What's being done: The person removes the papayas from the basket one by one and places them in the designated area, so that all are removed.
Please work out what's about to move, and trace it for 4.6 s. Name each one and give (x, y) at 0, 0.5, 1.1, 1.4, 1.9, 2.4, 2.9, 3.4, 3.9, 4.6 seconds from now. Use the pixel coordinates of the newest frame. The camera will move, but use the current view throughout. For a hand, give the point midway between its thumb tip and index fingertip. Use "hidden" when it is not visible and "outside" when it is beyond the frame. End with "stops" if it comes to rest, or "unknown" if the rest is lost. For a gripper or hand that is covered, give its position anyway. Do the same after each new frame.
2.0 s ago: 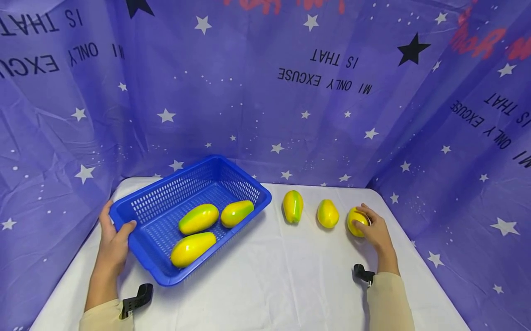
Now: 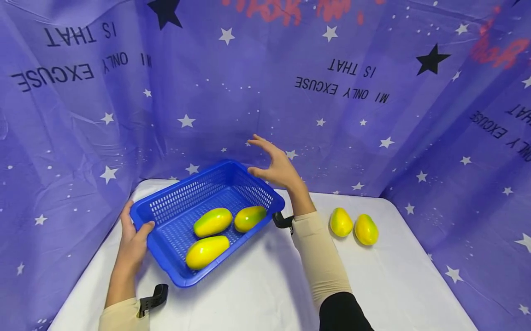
yellow-green papaya: (213, 222) (213, 222) (212, 223) (210, 214) (212, 210) (209, 210) (207, 191) (233, 175) (276, 184) (311, 237)
right hand: (246, 156) (210, 164) (198, 211) (199, 204) (199, 204) (198, 207) (199, 188) (228, 171) (273, 180) (308, 232)

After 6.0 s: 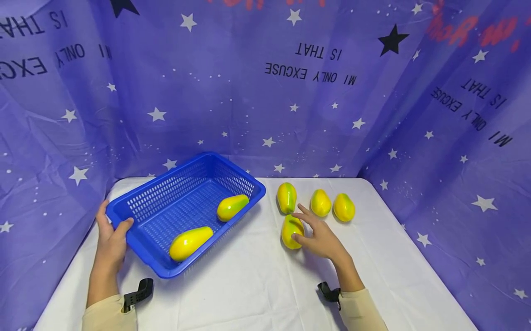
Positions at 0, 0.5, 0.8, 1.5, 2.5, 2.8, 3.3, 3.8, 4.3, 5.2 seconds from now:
yellow-green papaya: (232, 207) (232, 207) (226, 208) (221, 199) (211, 203) (200, 204) (192, 194) (191, 195) (190, 198) (200, 170)
right hand: (291, 225) (252, 192) (223, 195) (214, 181) (197, 185) (197, 199) (182, 191) (182, 191) (177, 199) (191, 169)

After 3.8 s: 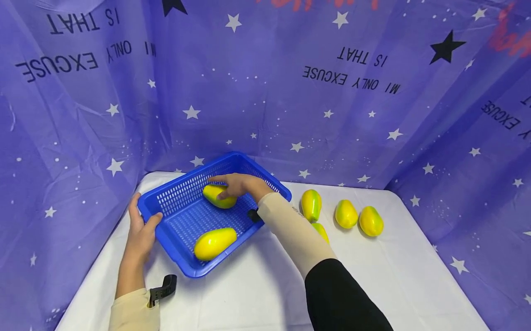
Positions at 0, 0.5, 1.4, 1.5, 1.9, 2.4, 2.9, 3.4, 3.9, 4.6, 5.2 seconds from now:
yellow-green papaya: (220, 196) (218, 199) (233, 172) (240, 169) (265, 170) (306, 180) (343, 207) (356, 238) (353, 242) (351, 238) (358, 240)
right hand: (209, 190) (204, 198) (222, 169) (229, 167) (257, 165) (300, 175) (337, 201) (350, 232) (346, 238) (345, 236) (300, 214)

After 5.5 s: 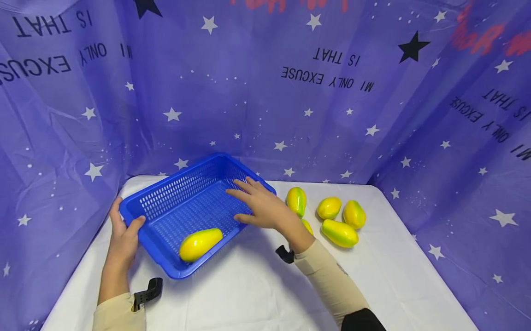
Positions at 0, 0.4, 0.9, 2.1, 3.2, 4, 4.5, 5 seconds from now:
yellow-green papaya: (200, 245) (200, 246) (198, 237) (202, 236) (203, 197) (209, 199) (205, 196) (209, 179)
right hand: (229, 207) (176, 230) (195, 206) (184, 209) (184, 204) (195, 201) (193, 197) (201, 178)

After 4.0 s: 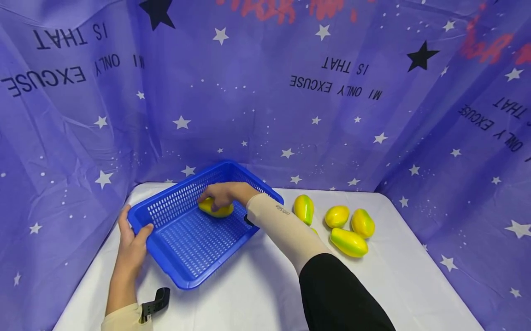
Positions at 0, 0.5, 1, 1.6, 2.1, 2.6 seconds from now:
yellow-green papaya: (216, 206) (212, 203) (217, 186) (277, 179) (348, 198) (389, 248)
right hand: (202, 208) (201, 204) (209, 185) (272, 177) (347, 197) (386, 240)

